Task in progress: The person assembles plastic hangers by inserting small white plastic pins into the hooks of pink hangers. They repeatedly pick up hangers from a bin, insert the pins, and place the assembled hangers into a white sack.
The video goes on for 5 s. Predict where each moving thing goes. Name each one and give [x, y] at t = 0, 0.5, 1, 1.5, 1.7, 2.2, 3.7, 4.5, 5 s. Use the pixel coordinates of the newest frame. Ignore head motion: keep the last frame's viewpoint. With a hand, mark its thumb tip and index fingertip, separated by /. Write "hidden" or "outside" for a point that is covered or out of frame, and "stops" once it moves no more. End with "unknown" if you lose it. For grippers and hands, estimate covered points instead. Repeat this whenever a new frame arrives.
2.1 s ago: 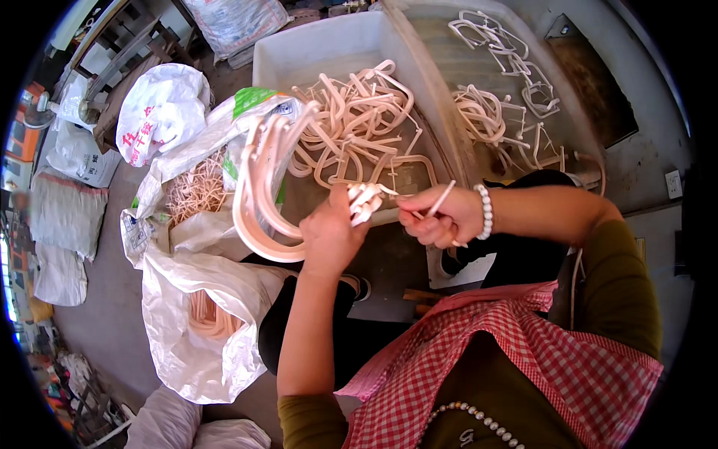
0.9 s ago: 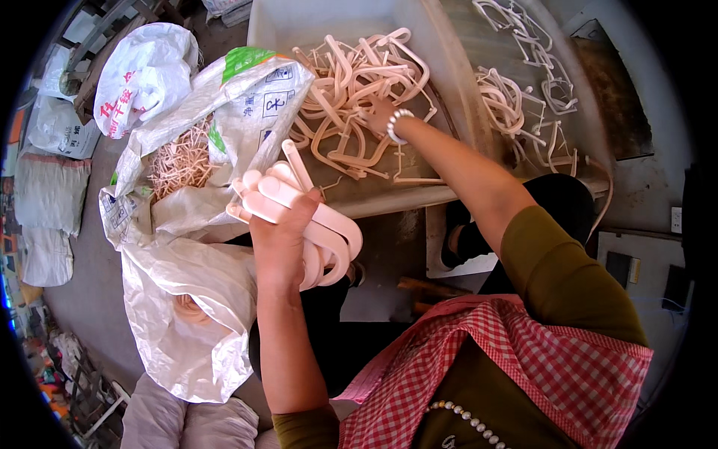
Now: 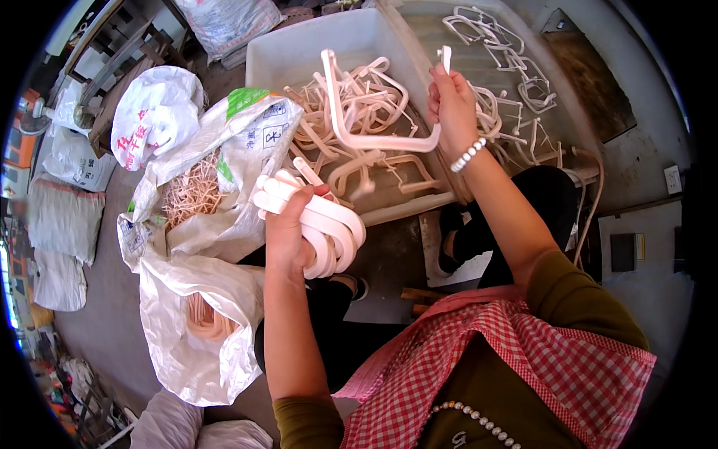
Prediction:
bundle of pink plastic hangers: [314, 222] [330, 217] [324, 230] [298, 223] [274, 220] [316, 211] [322, 214] [338, 215] [339, 220]
single pink plastic hanger: [376, 137] [403, 217] [381, 229] [350, 214] hidden hidden hidden hidden hidden
single pink plastic hanger: hidden hidden hidden [395, 143] [421, 111] [374, 115] hidden hidden hidden
thin white plastic pin: hidden hidden hidden hidden hidden hidden [378, 176] outside hidden
left hand: [310, 188]/[310, 182] [317, 192]/[324, 181] [292, 221]/[306, 195] [283, 227]/[281, 200] [280, 203]/[268, 187] [306, 186]/[307, 168] [354, 197]/[343, 186] [340, 184]/[329, 174] [327, 174]/[326, 169]
right hand: [431, 72]/[431, 82] [411, 129]/[404, 142] [384, 162]/[357, 137] [388, 140]/[393, 136] [414, 103]/[410, 111] [376, 145]/[371, 133] [392, 174]/[369, 147] [298, 17]/outside [337, 191]/[323, 190]

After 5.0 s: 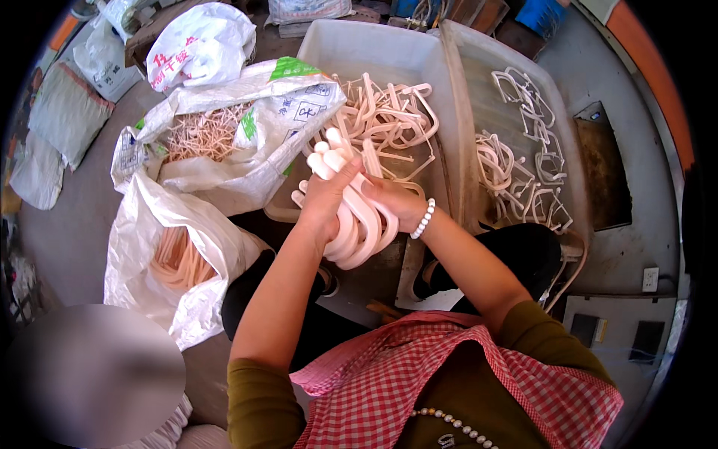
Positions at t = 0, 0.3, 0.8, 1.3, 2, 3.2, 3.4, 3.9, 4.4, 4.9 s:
bundle of pink plastic hangers: [350, 208] [367, 221] [380, 219] [382, 224] [398, 216] [81, 274] [107, 265] [139, 293] [175, 297] [195, 273]
plain white woven sack: [174, 260] [174, 260] [174, 260] [174, 260] [174, 260] [174, 260] [174, 260] [174, 281] [162, 291] [169, 282]
left hand: [359, 161]/[354, 158] [384, 188]/[384, 180] [397, 207]/[396, 199] [395, 197]/[392, 196] [369, 182]/[398, 197] [98, 256]/[96, 201] [147, 204]/[129, 203] [191, 257]/[181, 251] [200, 270]/[192, 262] [220, 255]/[210, 242]
right hand: [361, 181]/[343, 176] [387, 203]/[368, 198] [400, 219]/[394, 202] [406, 227]/[399, 213] [432, 225]/[417, 217] [262, 211]/[245, 163] [221, 246]/[230, 215] [229, 276]/[243, 247] [212, 236]/[213, 235] [216, 210]/[216, 209]

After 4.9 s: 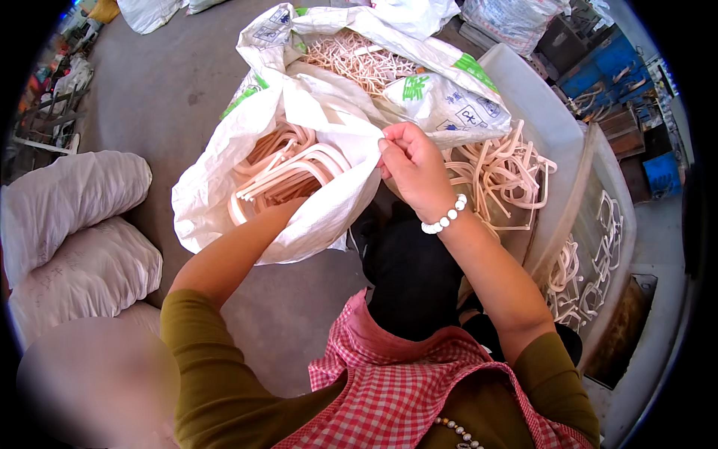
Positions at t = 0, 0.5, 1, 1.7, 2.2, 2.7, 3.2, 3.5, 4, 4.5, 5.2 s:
bundle of pink plastic hangers: [286, 180] [287, 176] [308, 144] stops
plain white woven sack: [275, 174] [275, 173] [267, 170] [330, 156] stops
bundle of pink plastic hangers: hidden hidden hidden [528, 204] [485, 183] [475, 169] [521, 181] [572, 195] [594, 178] [602, 190] [667, 221]
left hand: [319, 179]/[317, 161] [321, 198]/[317, 174] [159, 186]/[146, 187] [505, 133]/[490, 92] [475, 162]/[464, 144] [466, 170]/[457, 150] [474, 208]/[486, 188] [482, 179]/[484, 159] [527, 129]/[512, 131] [542, 128]/[526, 146] [509, 217]/[526, 209]
right hand: [379, 143]/[377, 142] [376, 138]/[374, 137] [368, 133]/[367, 131] [500, 208]/[498, 208] [461, 245]/[464, 247] [427, 202]/[435, 200] [465, 233]/[467, 225] [499, 241]/[499, 230] [526, 225]/[525, 210] [546, 228]/[543, 210] [579, 216]/[573, 204]

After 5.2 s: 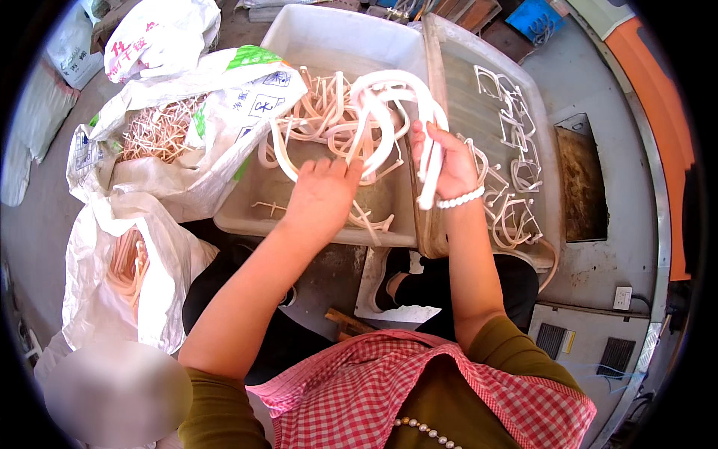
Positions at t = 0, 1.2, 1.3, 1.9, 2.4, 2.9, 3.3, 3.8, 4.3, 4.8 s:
bundle of pink plastic hangers: [376, 123] [399, 150] [381, 162] [348, 274] [347, 266] [309, 219] [335, 231] [325, 237] [278, 249] [283, 247]
single pink plastic hanger: hidden hidden hidden hidden hidden [490, 146] [367, 179] hidden hidden hidden
thin white plastic pin: hidden hidden hidden hidden hidden hidden hidden hidden [419, 239] [376, 211]
left hand: [337, 190]/[352, 167] [282, 127]/[294, 140] [279, 125]/[300, 143] [345, 216]/[336, 219] [311, 210]/[317, 195] [315, 198]/[313, 189] [341, 186]/[338, 172] [348, 203]/[335, 184] [347, 238]/[338, 220] [335, 217]/[314, 203]
right hand: [429, 127]/[417, 118] [396, 192]/[390, 184] [391, 213]/[383, 200] [381, 298]/[363, 279] [376, 245]/[368, 241] [434, 146]/[441, 146] [362, 164]/[344, 163] [344, 164]/[337, 142] [392, 211]/[390, 230] [387, 215]/[372, 184]

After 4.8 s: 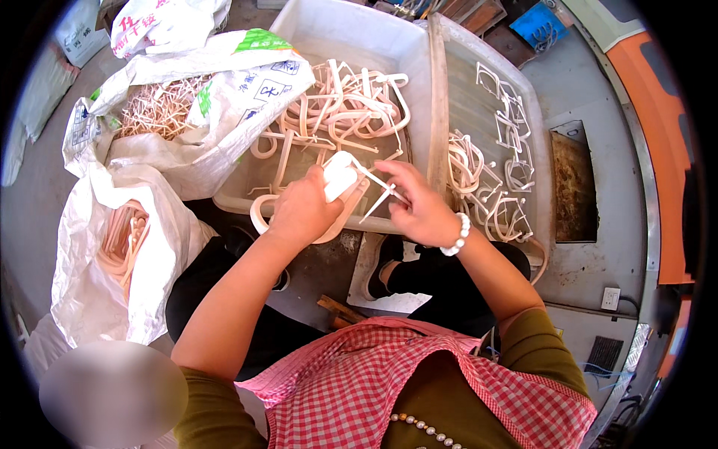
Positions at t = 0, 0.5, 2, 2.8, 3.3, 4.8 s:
bundle of pink plastic hangers: [323, 196] [325, 199] [324, 217] [343, 219] [332, 224] [315, 189]
thin white plastic pin: [381, 193] [385, 224] [376, 202] [392, 164] [579, 41] hidden
left hand: [339, 198]/[318, 184] [351, 212]/[336, 196] [356, 215]/[331, 183] [337, 196]/[333, 183] [345, 220]/[332, 206] [328, 176]/[319, 172]
right hand: [391, 198]/[379, 166] [384, 219]/[389, 237] [377, 196]/[378, 224] [398, 175]/[387, 167] [511, 35]/outside [369, 141]/[358, 135]

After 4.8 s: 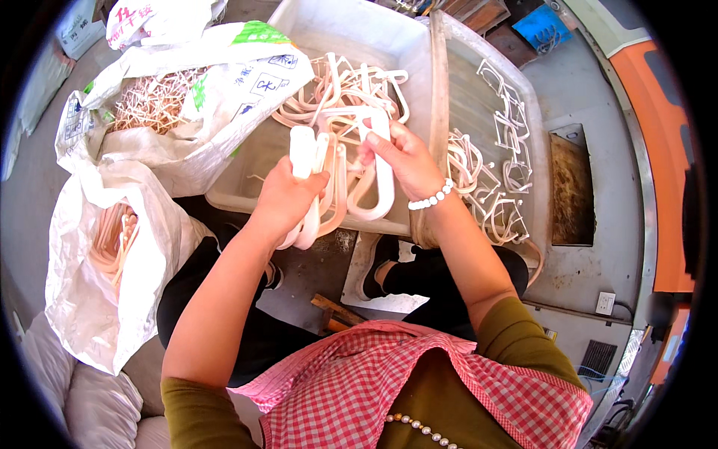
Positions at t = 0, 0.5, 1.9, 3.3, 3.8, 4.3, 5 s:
bundle of pink plastic hangers: [312, 189] [305, 196] [297, 174] [260, 176] [282, 187] [318, 199] [290, 194]
single pink plastic hanger: hidden hidden hidden [330, 182] [352, 158] [359, 200] hidden
left hand: [326, 176]/[316, 171] [319, 181]/[315, 170] [313, 159]/[307, 141] [278, 158]/[261, 147] [301, 179]/[287, 169] [328, 188]/[322, 171] [256, 194]/[266, 159]
right hand: [369, 140]/[358, 133] [369, 145]/[367, 125] [329, 142]/[317, 130] [331, 111]/[339, 111] [342, 163]/[340, 161] [373, 175]/[372, 151] [356, 176]/[340, 179]

